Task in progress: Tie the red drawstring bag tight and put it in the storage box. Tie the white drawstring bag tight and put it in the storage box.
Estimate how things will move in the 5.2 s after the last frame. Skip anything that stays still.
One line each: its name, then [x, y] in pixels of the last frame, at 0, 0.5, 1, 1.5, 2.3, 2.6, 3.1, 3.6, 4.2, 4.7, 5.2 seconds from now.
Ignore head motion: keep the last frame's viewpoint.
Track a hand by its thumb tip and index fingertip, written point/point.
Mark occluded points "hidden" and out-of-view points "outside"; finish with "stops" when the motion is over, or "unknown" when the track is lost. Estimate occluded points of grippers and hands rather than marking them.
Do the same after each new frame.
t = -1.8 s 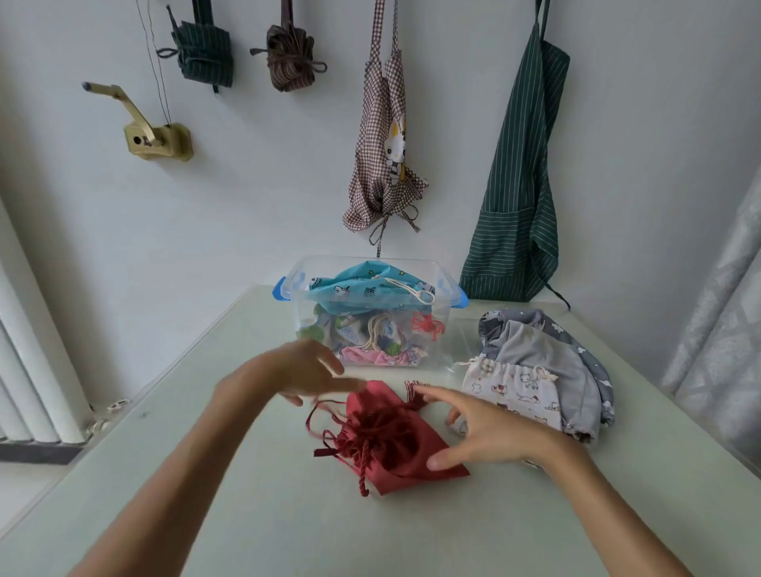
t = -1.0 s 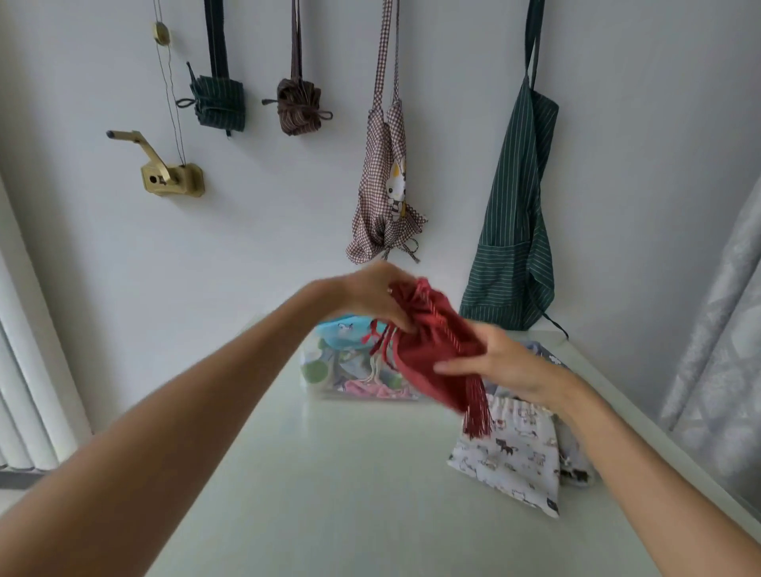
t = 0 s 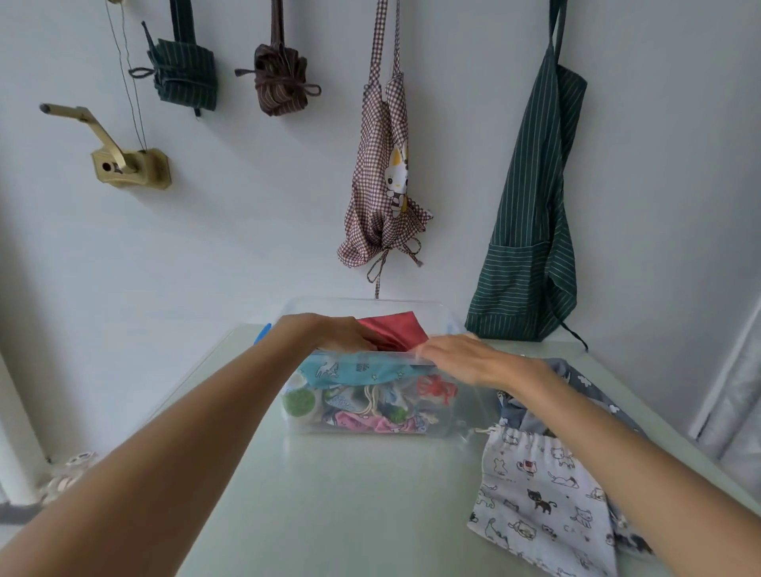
red satin drawstring bag: [395, 332] [408, 315] [404, 320] stops
white cat-print drawstring bag: [542, 502] [542, 502] [550, 512] outside outside outside outside outside outside outside [507, 455]
left hand: [386, 357]/[394, 349] [383, 315]/[390, 299] [506, 484]/[477, 454] outside/[434, 576] [401, 541]/[397, 504] [398, 537]/[399, 539] [415, 539]/[399, 558] [361, 495]/[368, 522] [366, 502]/[360, 485] [472, 498]/[436, 511] [443, 351]/[445, 356]
right hand: [419, 344]/[422, 372] [436, 339]/[421, 327] [565, 472]/[548, 427] [515, 499]/[515, 499] [454, 552]/[467, 523] [488, 535]/[487, 523] [543, 533]/[519, 529] [596, 509]/[645, 560] [594, 543]/[606, 533] [515, 547]/[518, 558] [511, 381]/[509, 406]

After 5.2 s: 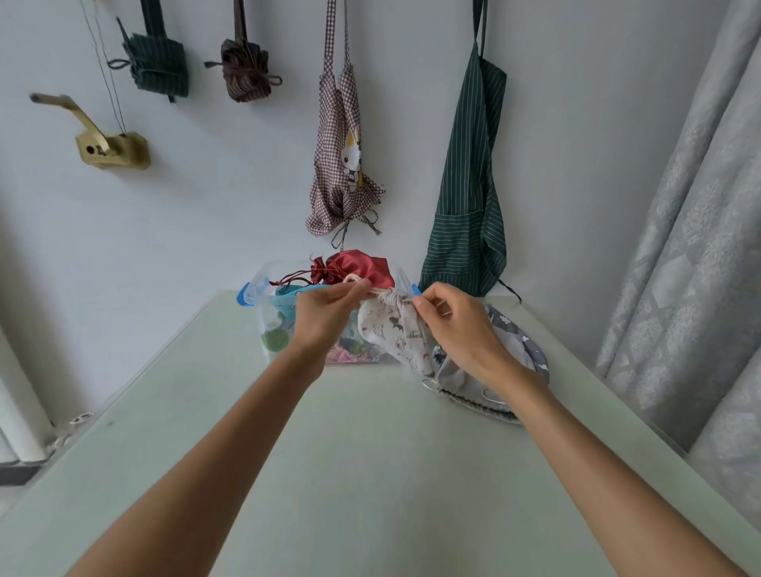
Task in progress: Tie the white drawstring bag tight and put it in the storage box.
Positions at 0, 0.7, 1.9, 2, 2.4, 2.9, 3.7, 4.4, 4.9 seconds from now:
white cat-print drawstring bag: [394, 327] [364, 406] [377, 424] [377, 425] [378, 411] [375, 408] [375, 401] [379, 409] [378, 398]
left hand: [369, 280]/[373, 286] [346, 368]/[350, 378] [396, 388]/[405, 405] [400, 389]/[416, 409] [394, 365]/[393, 392] [386, 358]/[388, 379] [376, 368]/[382, 355] [382, 360]/[380, 353] [378, 344]/[389, 343]
right hand: [413, 297]/[414, 315] [373, 399]/[378, 413] [394, 349]/[412, 380] [400, 344]/[412, 374] [397, 367]/[393, 358] [392, 368]/[392, 365] [384, 370]/[381, 370] [379, 369]/[369, 372] [400, 347]/[376, 351]

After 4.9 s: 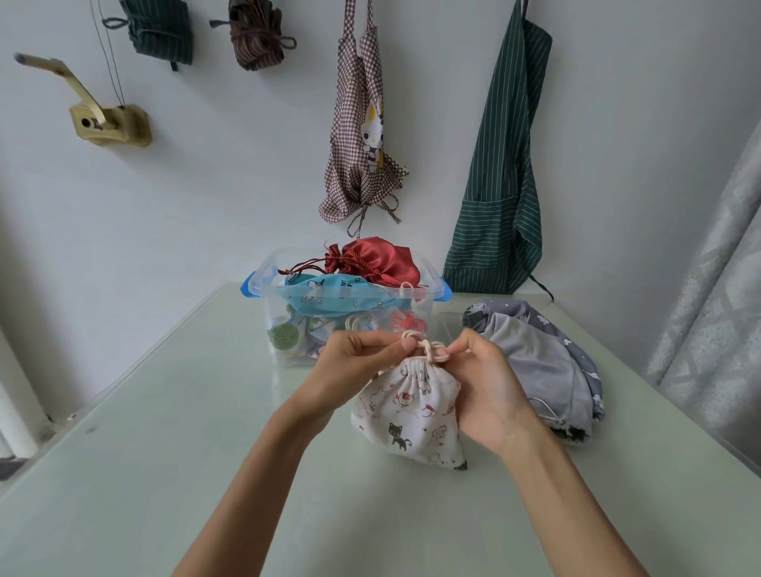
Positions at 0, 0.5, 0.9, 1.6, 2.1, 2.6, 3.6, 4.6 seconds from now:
white cat-print drawstring bag: [409, 413] [410, 406] [401, 403] [386, 425] [395, 412] [404, 454] [403, 417] [400, 413]
left hand: [409, 345]/[421, 344] [412, 335]/[422, 337] [395, 315]/[405, 322] [362, 357]/[364, 368] [379, 331]/[397, 333] [433, 406]/[450, 439] [414, 363]/[423, 370] [399, 369]/[398, 358]
right hand: [436, 350]/[407, 354] [446, 323]/[444, 348] [428, 322]/[426, 342] [423, 409]/[442, 425] [419, 413]/[431, 427] [429, 357]/[444, 387] [469, 319]/[460, 336] [401, 374]/[406, 379]

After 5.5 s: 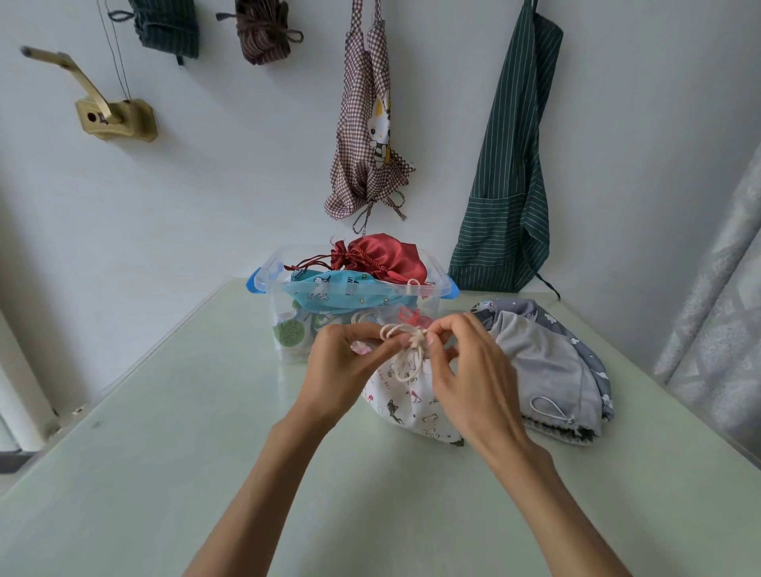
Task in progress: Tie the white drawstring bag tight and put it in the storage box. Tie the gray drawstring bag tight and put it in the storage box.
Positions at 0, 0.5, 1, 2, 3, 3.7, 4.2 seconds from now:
white cat-print drawstring bag: [407, 395] [408, 400] [415, 399] [366, 277] stops
plain gray drawstring bag: [545, 370] [545, 370] [545, 370] [545, 370] [545, 370] [521, 377] [539, 437]
left hand: [409, 339]/[411, 336] [396, 357]/[390, 373] [409, 418]/[397, 371] [348, 268]/[359, 259] [418, 279]/[428, 279] [440, 405]/[431, 396] [433, 466]/[425, 457]
right hand: [428, 332]/[426, 337] [439, 351]/[438, 359] [443, 360]/[438, 367] [393, 270]/[381, 268] [497, 317]/[483, 313] [512, 426]/[511, 429] [573, 523]/[581, 521]

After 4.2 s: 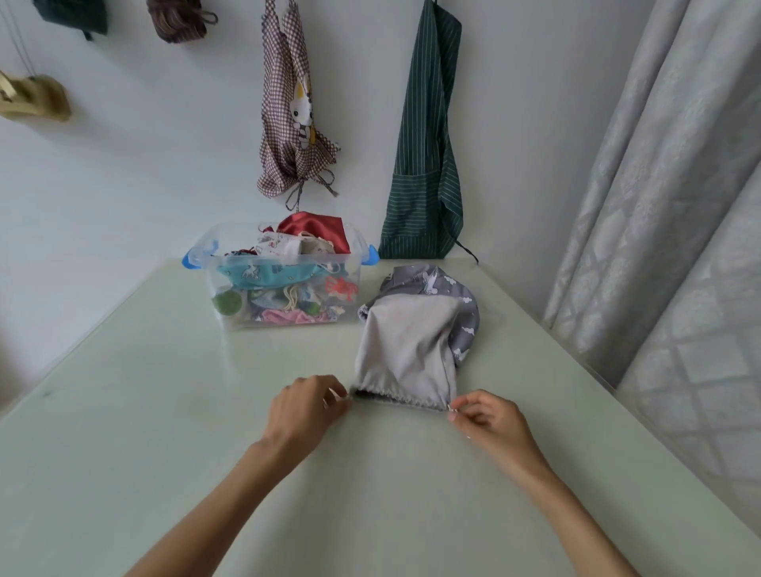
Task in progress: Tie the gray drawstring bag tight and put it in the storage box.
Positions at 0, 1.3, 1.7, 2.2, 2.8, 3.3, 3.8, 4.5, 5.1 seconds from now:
plain gray drawstring bag: [407, 350] [410, 341] [407, 338] [406, 331] [370, 312] [341, 322] [367, 337] [370, 338] [368, 331]
left hand: [349, 391]/[345, 386] [378, 385]/[372, 381] [361, 373]/[351, 375] [359, 374]/[363, 398] [318, 291]/[340, 290] [299, 277]/[302, 280] [381, 341]/[377, 357] [369, 313]/[369, 341] [355, 331]/[360, 320]
right hand: [448, 416]/[452, 412] [411, 390]/[414, 390] [407, 390]/[415, 402] [405, 378]/[404, 384] [381, 308]/[383, 302] [333, 330]/[331, 333] [387, 298]/[411, 326] [377, 341]/[368, 334] [366, 317]/[365, 318]

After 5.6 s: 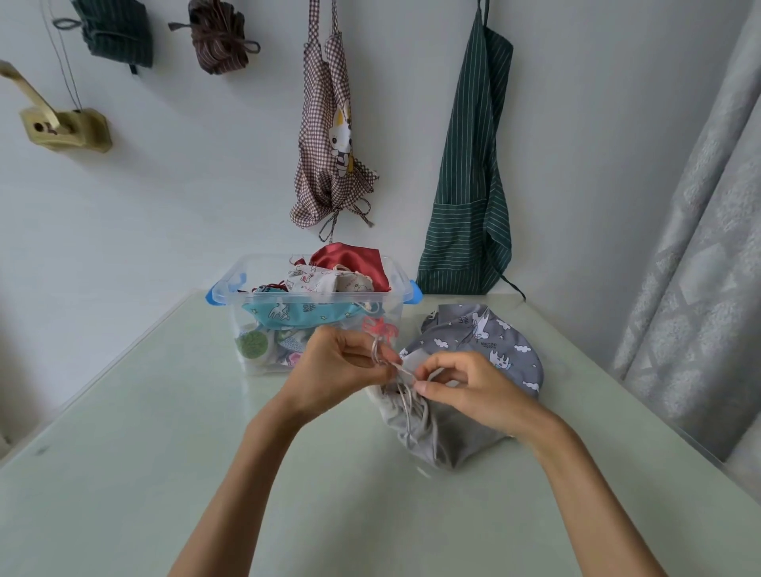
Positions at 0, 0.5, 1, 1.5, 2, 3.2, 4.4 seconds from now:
plain gray drawstring bag: [440, 419] [425, 423] [433, 411] [426, 410] [422, 416] [416, 419] [437, 427]
left hand: [394, 374]/[400, 362] [407, 359]/[403, 348] [370, 331]/[364, 377] [329, 348]/[331, 366] [353, 360]/[336, 347] [374, 332]/[395, 345] [451, 433]/[436, 458]
right hand: [410, 385]/[411, 386] [398, 375]/[382, 374] [464, 327]/[484, 354] [457, 387]/[489, 406] [416, 377]/[415, 388] [408, 378]/[411, 398] [438, 338]/[460, 372]

